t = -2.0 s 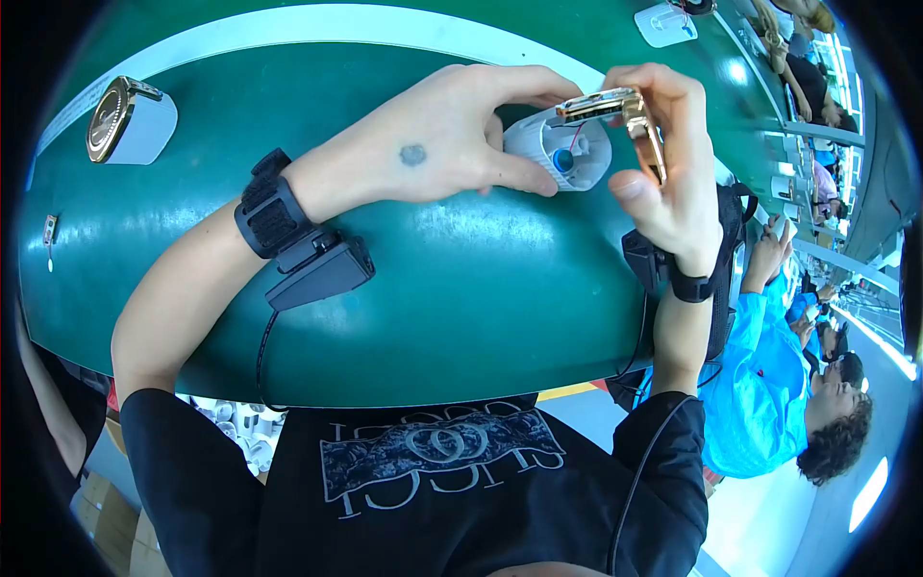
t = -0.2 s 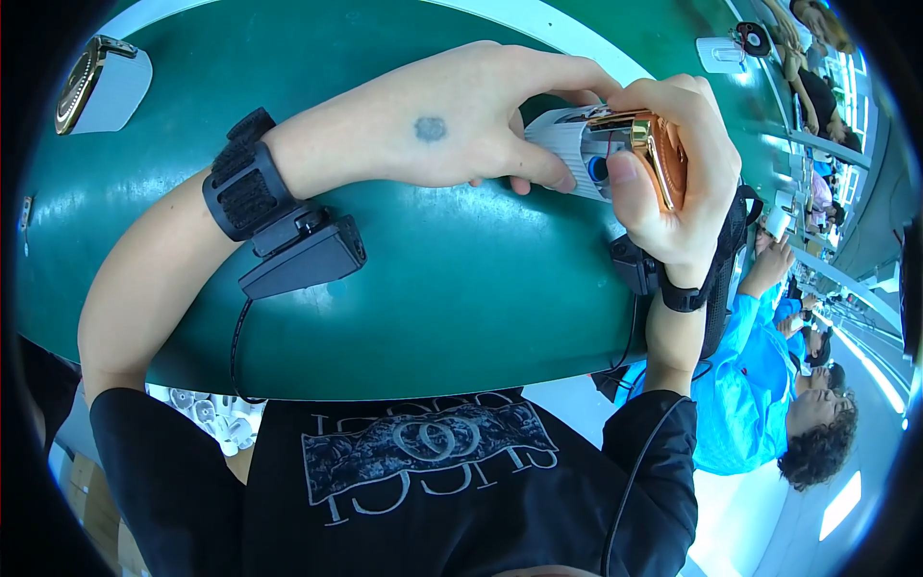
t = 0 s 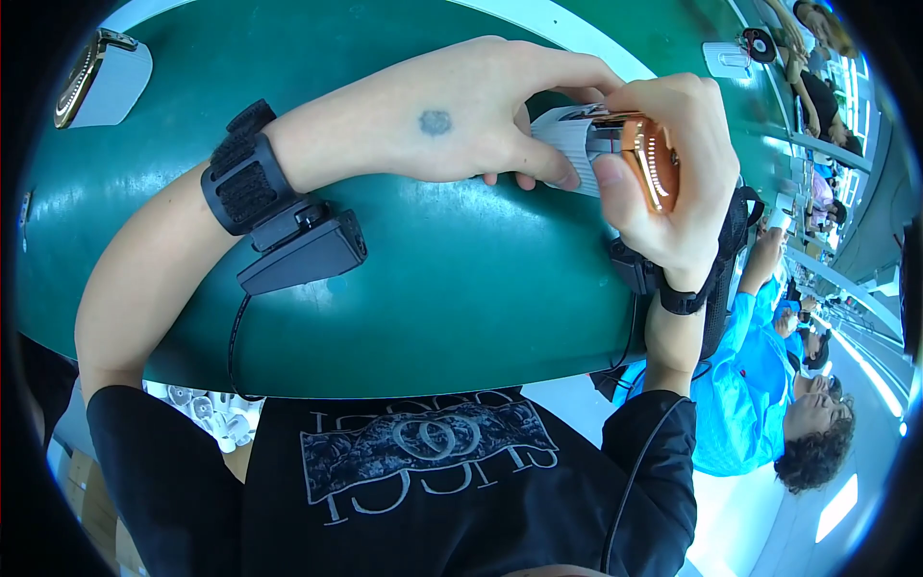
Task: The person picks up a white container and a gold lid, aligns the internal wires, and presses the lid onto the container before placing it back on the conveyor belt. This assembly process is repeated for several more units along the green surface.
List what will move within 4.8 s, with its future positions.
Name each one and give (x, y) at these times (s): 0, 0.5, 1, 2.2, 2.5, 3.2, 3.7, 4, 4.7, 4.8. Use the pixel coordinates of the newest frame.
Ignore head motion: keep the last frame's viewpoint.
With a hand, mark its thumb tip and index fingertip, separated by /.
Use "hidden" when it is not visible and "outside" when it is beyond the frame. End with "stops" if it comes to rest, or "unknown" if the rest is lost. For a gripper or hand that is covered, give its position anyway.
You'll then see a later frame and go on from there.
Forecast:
white container with gold lid: (606, 151) (574, 159) outside outside stops
white container with gold lid: (731, 58) (731, 58) (731, 58) (763, 100) (759, 89) (830, 109) (608, 57) (495, 133) (555, 98) (540, 107)
left hand: (576, 181)/(609, 114) (610, 163)/(600, 150) outside unknown
right hand: (594, 163)/(615, 109) (531, 190)/(567, 102) (714, 65)/(749, 67) (678, 56)/(704, 71) (677, 55)/(706, 71) (705, 33)/(724, 50) (516, 103)/(613, 34) (591, 176)/(673, 29) (686, 62)/(635, 34) (669, 88)/(624, 36)

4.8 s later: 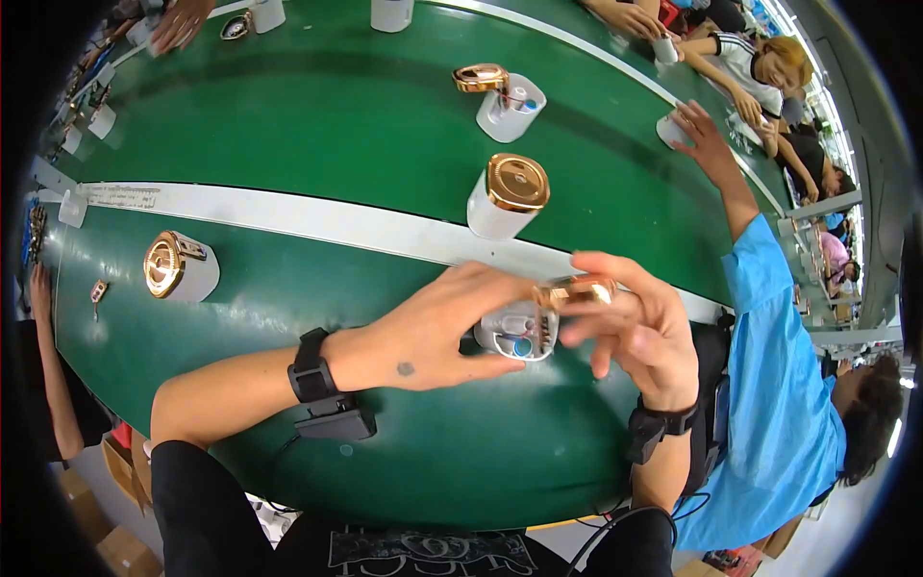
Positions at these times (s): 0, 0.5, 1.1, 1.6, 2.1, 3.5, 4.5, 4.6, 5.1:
white container with gold lid: (524, 325) (533, 344) (535, 346) (530, 353) (522, 358) (514, 363) (478, 385) (473, 385) (467, 384)
left hand: (510, 365)/(542, 294) (499, 384)/(537, 316) (536, 362)/(537, 338) (526, 346)/(535, 335) (522, 365)/(535, 345) (485, 400)/(521, 342) (461, 403)/(489, 369) (452, 404)/(484, 367) (433, 405)/(466, 373)
right hand: (607, 295)/(580, 253) (584, 305)/(612, 291) (556, 430)/(546, 298) (535, 405)/(535, 307) (545, 405)/(528, 357) (510, 423)/(516, 368) (465, 418)/(480, 379) (458, 421)/(479, 383) (445, 438)/(477, 394)

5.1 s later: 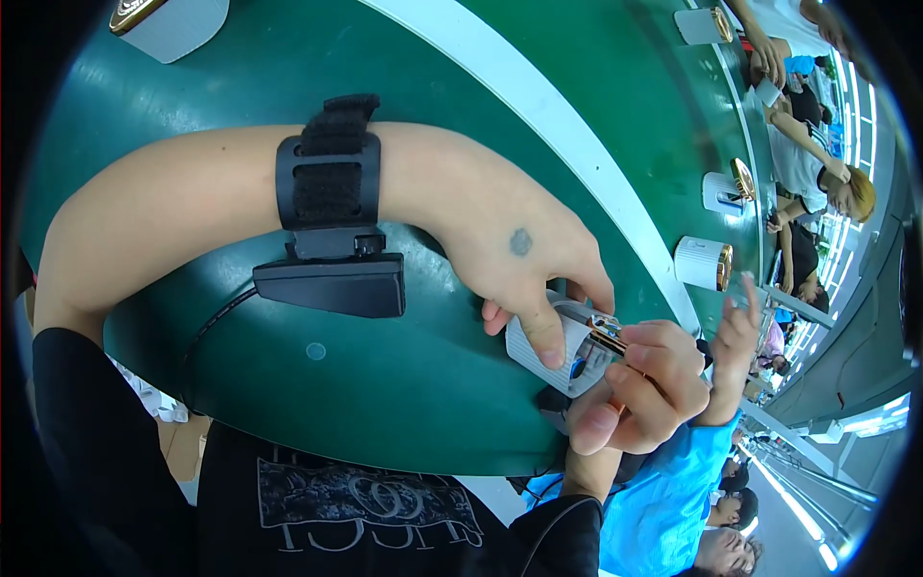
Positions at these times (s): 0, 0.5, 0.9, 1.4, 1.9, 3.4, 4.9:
white container with gold lid: (567, 346) (564, 347) (569, 341) (567, 342) (564, 344) (838, 323) (838, 323)
white container with gold lid: hidden hidden hidden hidden hidden outside (655, 170)
left hand: (556, 373)/(560, 328) (548, 373)/(560, 324) (548, 362)/(571, 318) (544, 355)/(572, 314) (541, 360)/(555, 316) (605, 146)/(627, 122) (629, 242)/(637, 163)
right hand: (589, 426)/(607, 375) (566, 420)/(592, 373) (581, 429)/(608, 372) (558, 415)/(592, 366) (570, 405)/(594, 371) (728, 93)/(760, 98) (694, 201)/(718, 118)

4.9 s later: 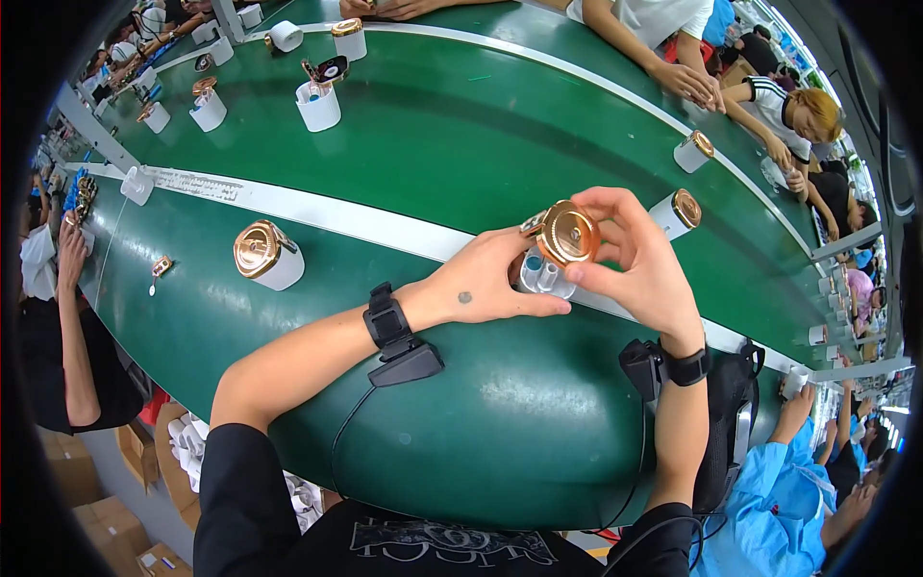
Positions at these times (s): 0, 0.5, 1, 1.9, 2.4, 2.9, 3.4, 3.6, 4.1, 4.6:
white container with gold lid: (552, 260) (580, 278) (584, 270) (573, 268) (561, 258) (556, 267) (561, 265) (558, 260) (569, 284) (568, 285)
left hand: (564, 314)/(561, 257) (579, 315)/(566, 268) (572, 298)/(582, 236) (580, 298)/(589, 251) (569, 277)/(570, 238) (573, 265)/(571, 225) (569, 301)/(561, 231) (567, 301)/(560, 230) (564, 326)/(559, 253) (569, 330)/(556, 268)
right hand: (570, 265)/(569, 196) (580, 261)/(592, 220) (640, 210)/(628, 234) (635, 280)/(601, 219) (588, 287)/(604, 290) (579, 302)/(571, 234) (592, 281)/(585, 226) (591, 263)/(588, 215) (586, 267)/(581, 234) (599, 274)/(587, 234)

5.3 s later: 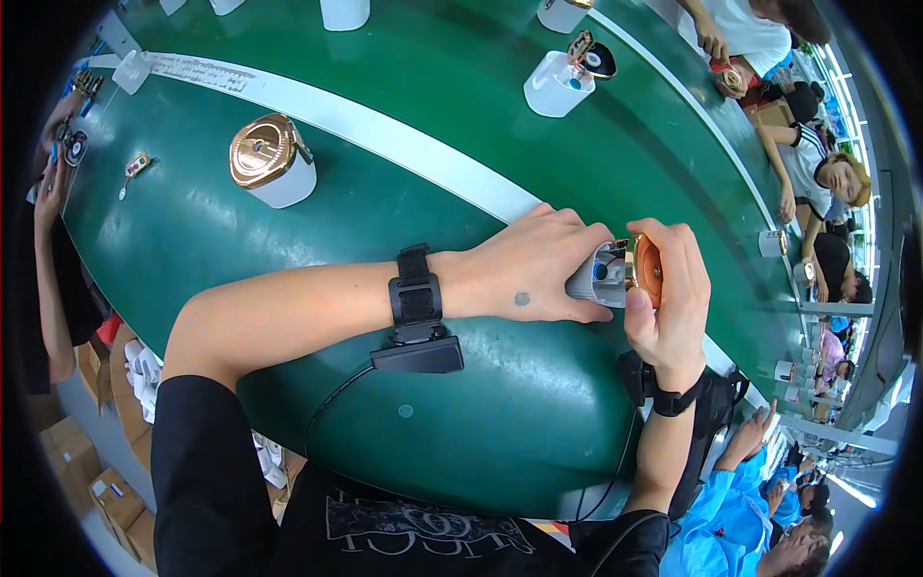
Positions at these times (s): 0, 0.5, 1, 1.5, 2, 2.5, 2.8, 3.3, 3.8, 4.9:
white container with gold lid: (613, 273) (601, 276) (611, 275) (621, 282) (615, 282) (630, 291) (627, 290) (622, 287) (626, 290) (592, 288)
left hand: (600, 320)/(605, 247) (595, 320)/(600, 249) (592, 315)/(605, 247) (599, 320)/(619, 248) (594, 322)/(621, 249) (608, 333)/(618, 267) (605, 331)/(619, 263) (609, 327)/(610, 266) (611, 328)/(609, 273) (630, 288)/(607, 280)
right hand: (619, 282)/(636, 231) (598, 292)/(625, 239) (624, 282)/(640, 238) (626, 282)/(640, 243) (631, 284)/(643, 238) (633, 304)/(650, 250) (635, 309)/(650, 247) (634, 298)/(646, 242) (634, 306)/(652, 242) (568, 309)/(599, 261)

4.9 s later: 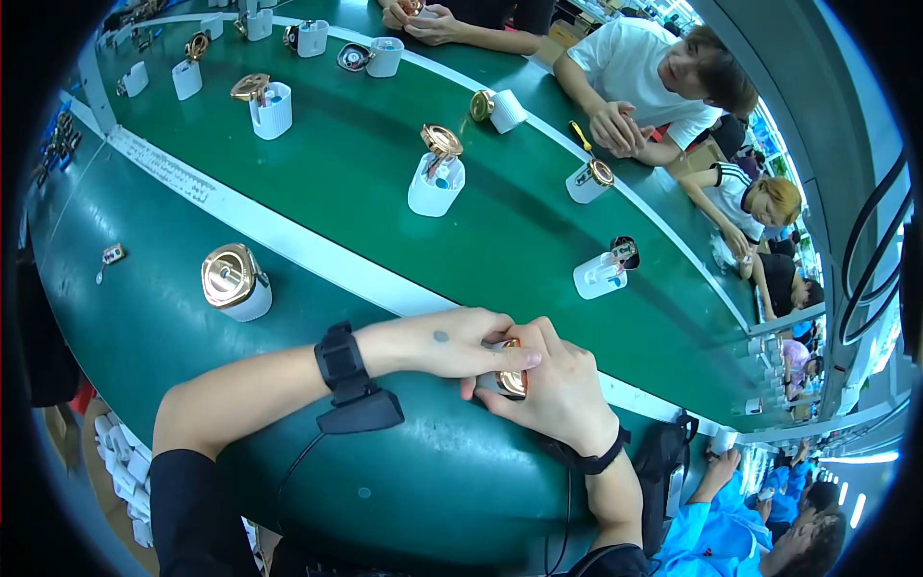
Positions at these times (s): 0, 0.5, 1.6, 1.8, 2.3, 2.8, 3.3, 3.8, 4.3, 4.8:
white container with gold lid: (505, 368) (508, 341) (588, 317) stops
white container with gold lid: (603, 271) (603, 271) (499, 337) (495, 365) (482, 376) (479, 341) (474, 339) (495, 332) (483, 351) (486, 372)
left hand: (539, 363)/(524, 357) (518, 322)/(508, 310) (473, 395)/(511, 321) (470, 410)/(504, 350) (447, 412)/(493, 351) (463, 377)/(490, 307) (459, 341)/(473, 297) (461, 363)/(502, 299) (459, 377)/(503, 324) (455, 403)/(492, 347)
right hand: (492, 387)/(512, 343) (488, 367)/(510, 287) (514, 368)/(548, 309) (565, 338)/(570, 294) (533, 339)/(535, 330) (519, 366)/(544, 309) (484, 384)/(499, 316) (573, 311)/(524, 304) (555, 317)/(522, 296) (550, 324)/(523, 295)

